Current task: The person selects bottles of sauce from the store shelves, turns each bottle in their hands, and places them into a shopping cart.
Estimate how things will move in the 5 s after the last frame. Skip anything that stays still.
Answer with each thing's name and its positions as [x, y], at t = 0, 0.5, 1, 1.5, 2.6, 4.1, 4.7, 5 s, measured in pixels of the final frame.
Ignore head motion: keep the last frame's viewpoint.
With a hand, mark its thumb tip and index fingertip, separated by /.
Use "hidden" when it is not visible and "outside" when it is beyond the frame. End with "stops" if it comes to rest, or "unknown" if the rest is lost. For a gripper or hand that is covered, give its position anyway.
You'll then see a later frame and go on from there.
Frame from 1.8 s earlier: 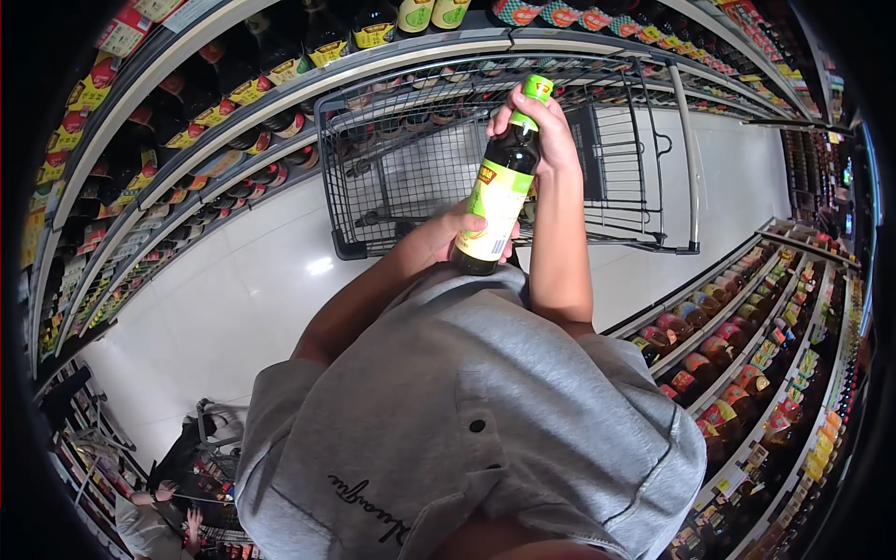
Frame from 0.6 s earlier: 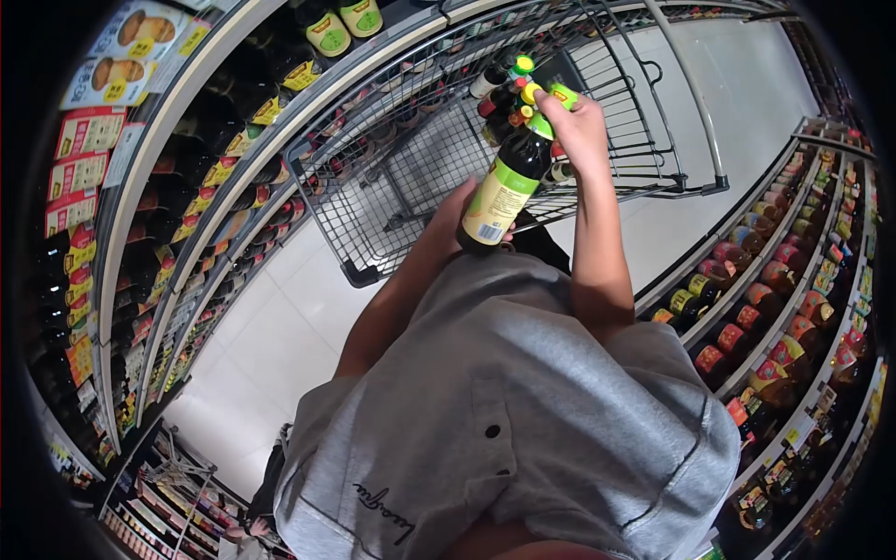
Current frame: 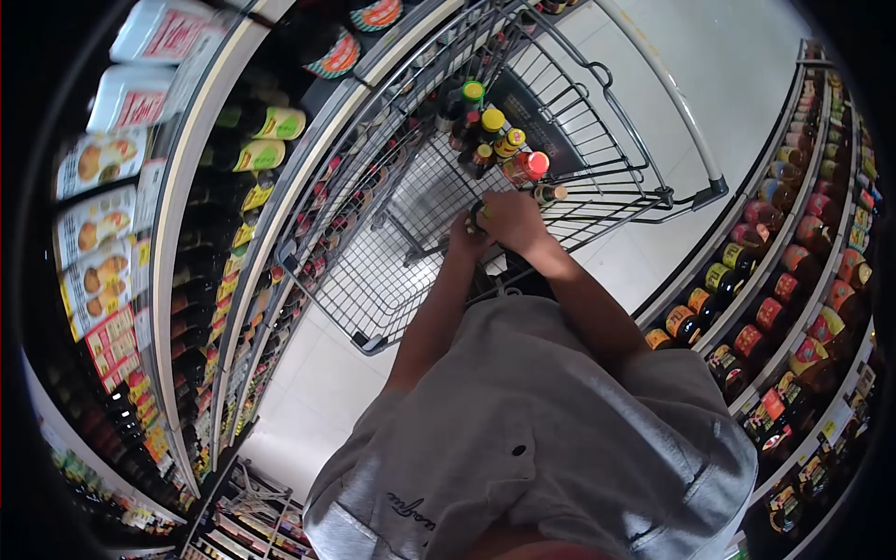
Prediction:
slim sauce bottle with green label: [483, 218] [497, 188] [508, 174] [583, 99] stops
wire shopping cart: [455, 189] [455, 189] [455, 189] [455, 189] [467, 172] [535, 106] [540, 94] [540, 93]
left hand: [466, 211]/[478, 209] [486, 173]/[491, 174] [495, 173]/[501, 172] [483, 198]/[479, 190] [433, 304]/[434, 305] [343, 59]/[286, 71] [335, 46]/[311, 70] [344, 53]/[297, 60]
right hand: [483, 213]/[492, 207] [501, 191]/[502, 182] [513, 180]/[512, 170] [533, 169]/[530, 157] [596, 203]/[603, 199] [590, 178]/[585, 173] [601, 175]/[596, 166] [599, 176]/[595, 167]

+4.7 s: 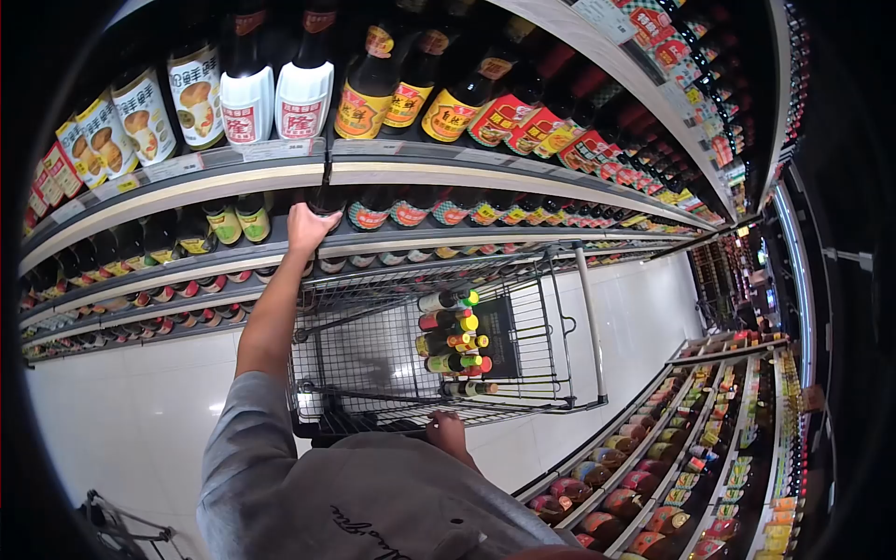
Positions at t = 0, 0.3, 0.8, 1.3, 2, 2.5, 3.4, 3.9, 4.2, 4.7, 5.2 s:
soy sauce jug with orange checkered label: [325, 207] [330, 208] [370, 263] [412, 367] [434, 373] [429, 379] [429, 377] [434, 383] [435, 383] [459, 391] [469, 413]
left hand: [338, 215]/[311, 211] [339, 227]/[314, 200] [363, 287]/[358, 236] [420, 403]/[394, 345] [383, 366]/[410, 368] [385, 391]/[409, 382] [394, 385]/[417, 394] [390, 382]/[416, 411] [394, 383]/[418, 406] [387, 395]/[406, 374] [423, 465]/[421, 401]
right hand: [432, 424]/[432, 416] [430, 424]/[430, 417] [438, 384]/[446, 363] [427, 365]/[443, 352] [484, 341]/[474, 338] [487, 342]/[479, 348] [500, 359]/[486, 347] [506, 366]/[491, 350] [508, 370]/[495, 353] [543, 361]/[526, 359] [541, 362]/[529, 382]

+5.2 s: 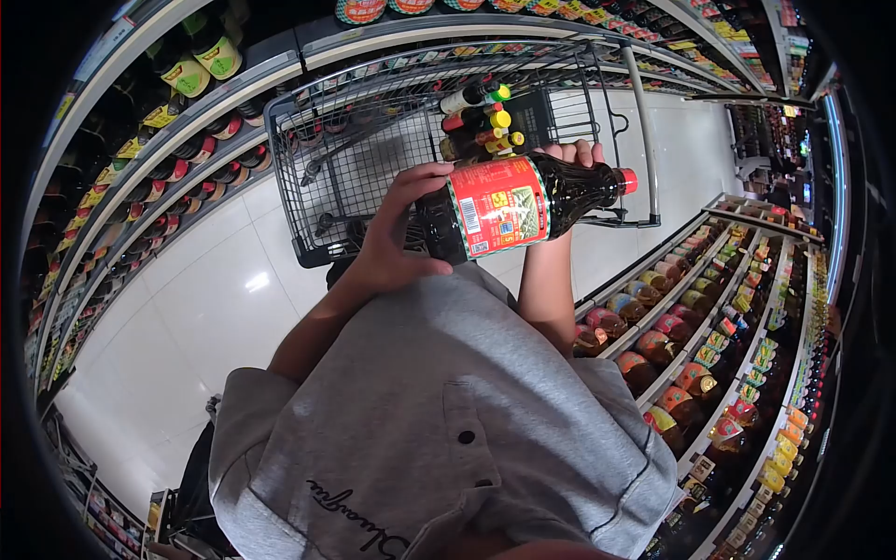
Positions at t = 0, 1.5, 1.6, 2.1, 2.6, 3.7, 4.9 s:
soy sauce jug with orange checkered label: [512, 204] [464, 191] [470, 193] [479, 191] [494, 185] [507, 176] [507, 176]
wire shopping cart: [437, 148] [437, 148] [437, 148] [437, 148] [437, 148] [471, 140] [473, 137]
left hand: [453, 278]/[443, 181] [456, 175]/[468, 180] [463, 178]/[470, 183] [472, 186]/[472, 187] [451, 193]/[446, 189] [372, 234]/[366, 237] [417, 200]/[406, 202]
right hand: [601, 147]/[588, 168] [466, 190]/[479, 177] [473, 195]/[483, 182] [490, 191]/[501, 187] [502, 193]/[503, 194] [536, 203]/[539, 205] [548, 190]/[548, 194]

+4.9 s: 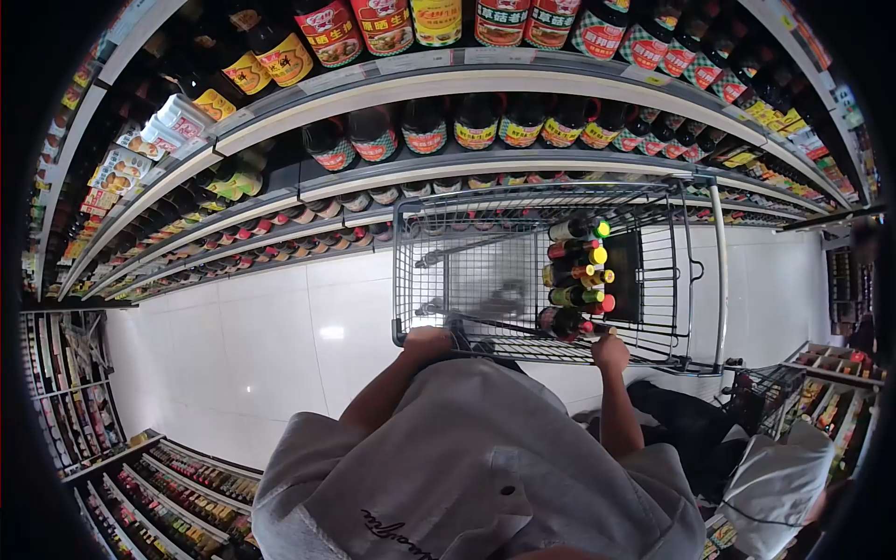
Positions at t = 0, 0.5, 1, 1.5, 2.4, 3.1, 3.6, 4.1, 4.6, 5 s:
soy sauce jug with yellow label: [522, 122] [522, 122] [522, 122] [542, 121] [556, 137] [530, 289] [528, 276] [542, 274] [560, 294] [573, 305]
left hand: [450, 345]/[443, 344] [457, 331]/[454, 332] [453, 330]/[451, 329] [452, 330]/[449, 327] [452, 320]/[458, 314] [476, 278]/[500, 283] [493, 283]/[533, 302] [534, 292]/[568, 305] [591, 344]/[555, 301] [602, 358]/[575, 309]
right hand: [602, 342]/[604, 345] [605, 316]/[605, 315] [530, 107]/[547, 87] [524, 83]/[537, 74] [552, 119]/[562, 119] [577, 259]/[576, 270] [596, 252]/[594, 233] [627, 266]/[626, 231] [653, 254]/[638, 249] [666, 267]/[644, 256]

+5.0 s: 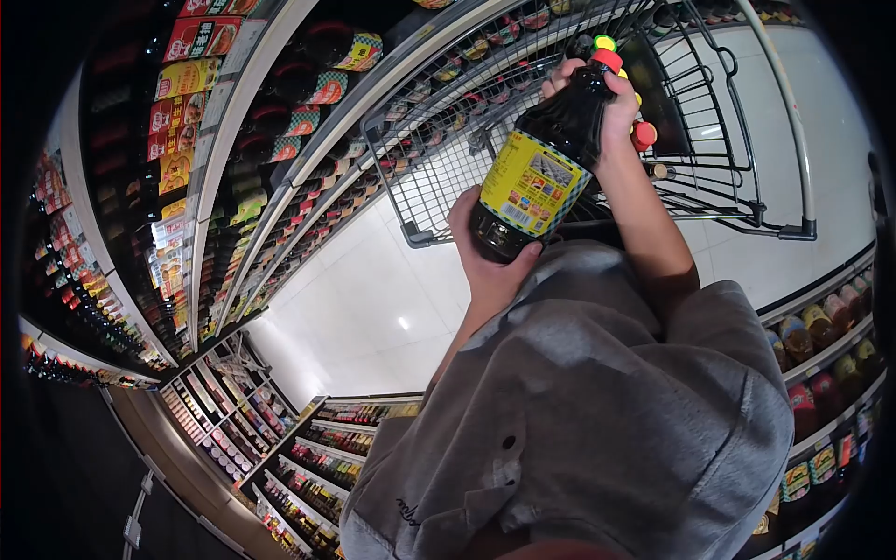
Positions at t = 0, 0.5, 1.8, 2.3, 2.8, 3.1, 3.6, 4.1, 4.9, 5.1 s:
soy sauce jug with yellow label: [543, 165] [537, 168] [538, 101] [546, 70] stops
wire shopping cart: [553, 137] [553, 137] [553, 137] [553, 137] [553, 137] [545, 114] [551, 118] [548, 111] [567, 107] [578, 108]
left hand: [537, 245]/[473, 193] [533, 247]/[470, 194] [516, 107]/[530, 101] [537, 84]/[547, 84] [530, 163]/[534, 154] [482, 222]/[481, 215] [486, 222]/[488, 221] [489, 232]/[486, 230] [508, 210]/[508, 214] [517, 207]/[520, 209]
right hand: [612, 73]/[567, 72] [607, 72]/[563, 72] [528, 103]/[550, 98] [528, 67]/[555, 64] [545, 91]/[556, 86] [559, 148]/[558, 141] [614, 190]/[623, 181] [625, 180]/[628, 181] [654, 168]/[658, 171] [661, 165]/[665, 167]

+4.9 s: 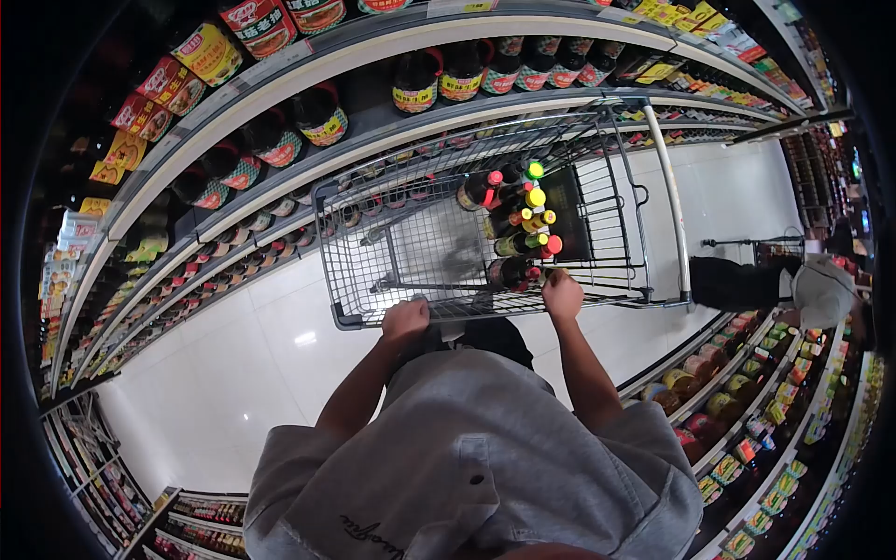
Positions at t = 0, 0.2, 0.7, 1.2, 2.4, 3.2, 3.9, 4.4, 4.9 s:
wire shopping cart: [479, 224] [492, 227] [538, 227] [568, 219] [586, 195] [619, 194] [619, 186] [615, 182] [621, 177]
left hand: [424, 309]/[422, 312] [433, 306]/[432, 308] [463, 304]/[461, 306] [495, 296]/[491, 295] [552, 260]/[542, 267] [575, 254]/[565, 250] [583, 250]/[576, 246] [581, 230]/[574, 226] [616, 185]/[612, 180]
right hand: [551, 278]/[553, 280] [557, 276]/[559, 276] [580, 276]/[581, 273] [608, 264]/[609, 263] [641, 239]/[642, 241] [654, 232]/[651, 230] [662, 73]/[667, 61] [641, 39]/[651, 30] [673, 71]/[677, 74]

